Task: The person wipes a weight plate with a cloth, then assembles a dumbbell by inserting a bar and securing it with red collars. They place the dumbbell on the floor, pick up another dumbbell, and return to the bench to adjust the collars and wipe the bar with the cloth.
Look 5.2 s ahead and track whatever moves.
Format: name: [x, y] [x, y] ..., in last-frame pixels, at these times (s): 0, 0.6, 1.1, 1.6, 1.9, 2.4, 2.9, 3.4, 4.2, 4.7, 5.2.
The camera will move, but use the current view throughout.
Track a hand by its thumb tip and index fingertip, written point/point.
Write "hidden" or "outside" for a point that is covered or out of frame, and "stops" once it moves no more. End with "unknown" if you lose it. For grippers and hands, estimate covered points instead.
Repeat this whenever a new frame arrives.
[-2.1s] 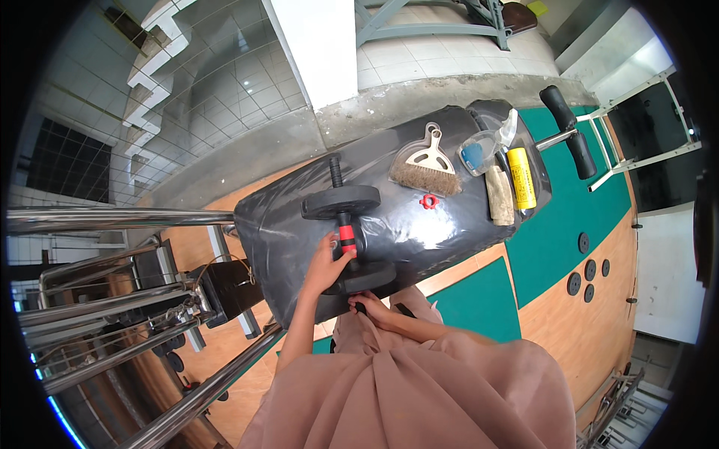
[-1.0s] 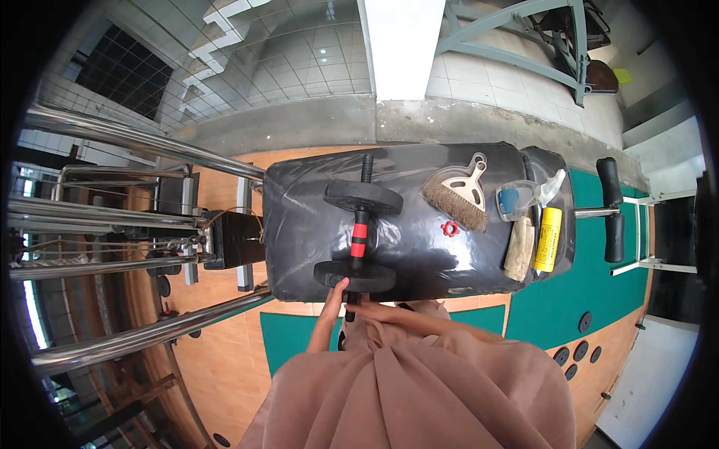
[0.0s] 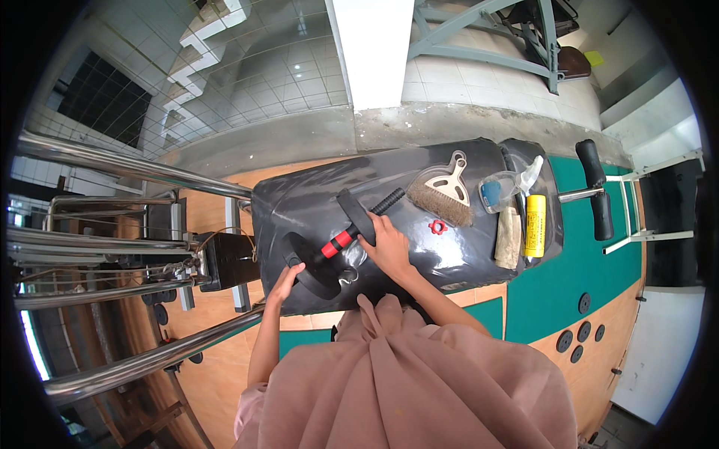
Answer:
red star-shaped collar: [437, 227] [438, 222] [408, 184] [403, 184] [402, 187] [405, 188] [402, 188] [397, 191] [394, 195] [389, 199] [385, 200]
left hand: [304, 263]/[300, 263] [301, 265]/[301, 265] [302, 268]/[305, 266] [305, 268]/[288, 249] [307, 260]/[274, 240] [307, 257]/[291, 240] stops
right hand: [361, 237]/[372, 212] [439, 238]/[434, 223] [409, 188]/[410, 178] [407, 189]/[401, 179] [407, 186]/[401, 174] [408, 175]/[405, 183] [420, 172]/[420, 172] [417, 178]/[417, 176] [417, 187]/[413, 187] [407, 192]/[405, 192] [403, 192]/[403, 192]

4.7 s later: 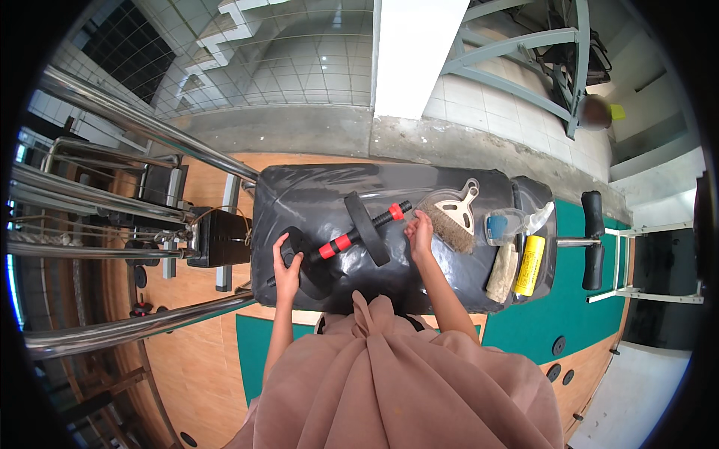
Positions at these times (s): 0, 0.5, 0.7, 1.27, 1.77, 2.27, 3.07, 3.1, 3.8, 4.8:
red star-shaped collar: [397, 212] [393, 213] [391, 214] [384, 218] [383, 221] [382, 222] [380, 227] [381, 228] [379, 224] [375, 221]
right hand: [415, 209]/[412, 208] [411, 208]/[409, 208] [413, 211]/[408, 212] [402, 215]/[411, 210] [390, 217]/[387, 203] [383, 219]/[383, 203] [386, 226]/[383, 215] [385, 225]/[384, 216] [378, 222]/[374, 206] [379, 227]/[377, 215]

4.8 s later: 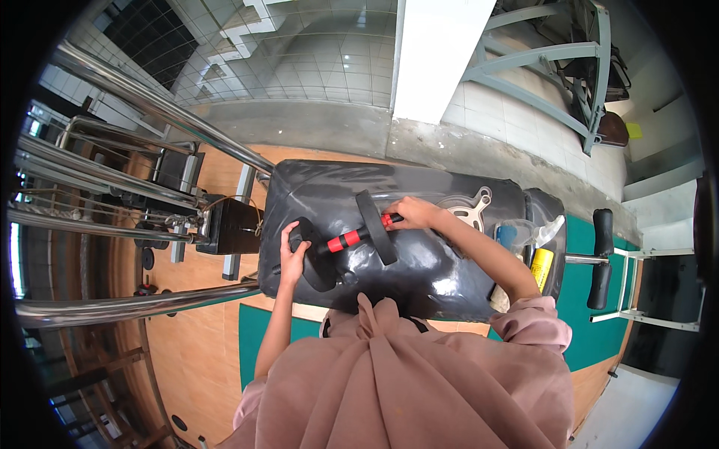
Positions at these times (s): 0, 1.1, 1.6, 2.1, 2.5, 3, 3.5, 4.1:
black dumbbell with red handle: [344, 240] [347, 247] [345, 244] [346, 244] [346, 242] [348, 244] [352, 240] [357, 233]
left hand: [307, 243]/[299, 223] [314, 256]/[302, 236] [311, 248]/[301, 227] [311, 247]/[300, 225] [311, 246]/[301, 224] [313, 249]/[299, 225] [311, 266]/[302, 262] [312, 258]/[308, 257]
right hand: [390, 228]/[389, 216] [385, 215]/[395, 228] [397, 236]/[395, 219] [395, 231]/[394, 216] [398, 230]/[396, 217] [403, 232]/[400, 224] [400, 231]/[397, 219] [404, 233]/[402, 223]

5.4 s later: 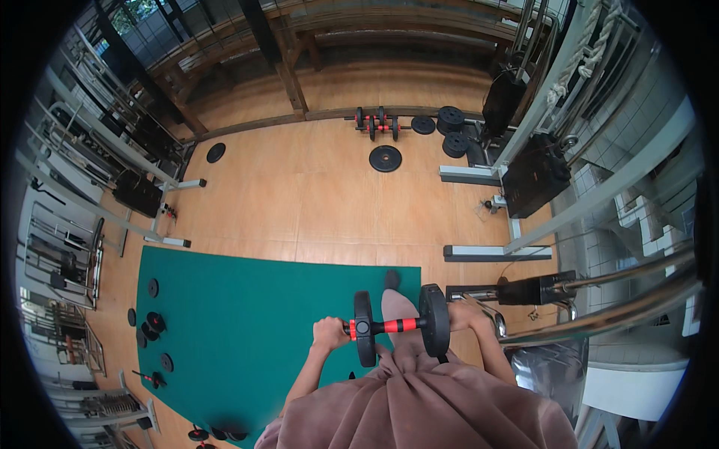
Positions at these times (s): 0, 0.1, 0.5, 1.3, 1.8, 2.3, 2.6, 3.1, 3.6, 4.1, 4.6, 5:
black dumbbell with red handle: [400, 326] [392, 298] [359, 196] [314, 119] [319, 118] [326, 123] [326, 125] [326, 120] [326, 120] [326, 120] hidden hidden
left hand: [348, 335]/[347, 328] [339, 312]/[340, 304] [315, 223]/[314, 222] [285, 136]/[285, 138] [300, 130]/[297, 132] [307, 133]/[306, 134] [306, 137]/[304, 138] [304, 135]/[305, 126] [281, 161]/[280, 154] [288, 122]/[290, 126] [338, 149]/[337, 149] [283, 256]/[281, 258]
right hand: [446, 329]/[446, 318] [439, 303]/[437, 292] [405, 204]/[400, 198] [338, 130]/[343, 124] [339, 125]/[340, 122] [345, 128]/[345, 126] [344, 129]/[345, 126] [343, 129]/[346, 121] [327, 186]/[334, 193] [299, 211]/[298, 217] [244, 219]/[246, 220] [229, 236]/[232, 236]

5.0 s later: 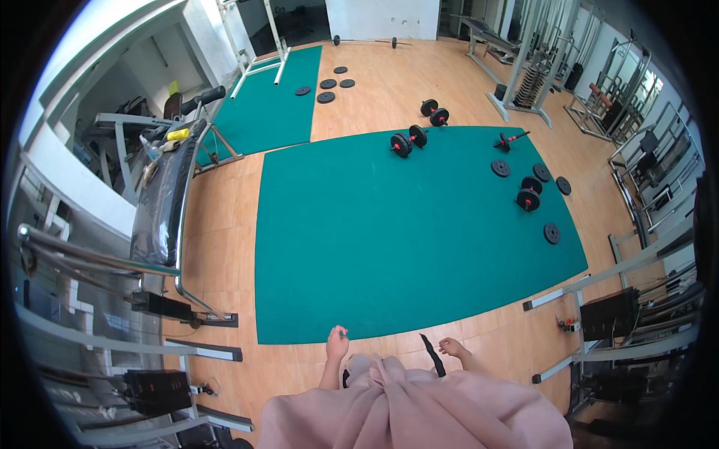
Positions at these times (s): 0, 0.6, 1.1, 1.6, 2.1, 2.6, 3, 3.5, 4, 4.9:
black dumbbell with red handle: [434, 112] [434, 112] [434, 112] [434, 112] [434, 112] [434, 112] [434, 112] [433, 117] [438, 95] [377, 95]
red star-shaped collar: hidden hidden hidden [441, 120] [441, 120] [441, 120] [441, 120] [448, 113] [455, 105] hidden
left hand: [342, 338]/[344, 335] [314, 283]/[311, 284] [415, 178]/[415, 178] [408, 172]/[406, 174] [426, 146]/[424, 148] [428, 141]/[423, 145] [424, 113]/[424, 106] [425, 114]/[423, 110] [426, 98]/[419, 99] [370, 90]/[357, 92]
right hand: [439, 343]/[438, 344] [453, 288]/[451, 287] [461, 278]/[457, 283] [488, 196]/[487, 200] [487, 150]/[486, 153] [473, 136]/[473, 139] [450, 131]/[451, 132] [439, 135]/[442, 139] [456, 109]/[459, 111] [399, 102]/[399, 100]

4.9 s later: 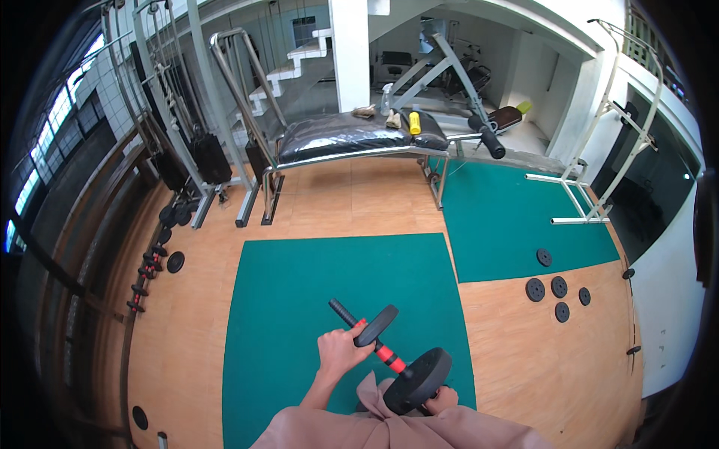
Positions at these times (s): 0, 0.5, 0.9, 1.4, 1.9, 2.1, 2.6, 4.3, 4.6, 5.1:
black dumbbell with red handle: [391, 359] [330, 233] [315, 157] [319, 125] [326, 113] [327, 113] [328, 119] stops
red star-shaped collar: hidden hidden hidden [350, 149] [349, 130] stops
left hand: [372, 343]/[365, 322] [310, 223]/[302, 209] [299, 152]/[291, 144] [307, 123]/[302, 120] [313, 115]/[307, 114] [316, 115]/[309, 115] [333, 127]/[336, 126] [332, 133]/[336, 133] stops
right hand: [422, 397]/[433, 398] [372, 277]/[378, 278] [350, 188]/[356, 189] [345, 143]/[348, 144] [346, 127]/[350, 129] [346, 126]/[351, 129] [346, 126]/[349, 125] [345, 126]/[347, 126] [346, 123]/[348, 123] [352, 117]/[351, 123]

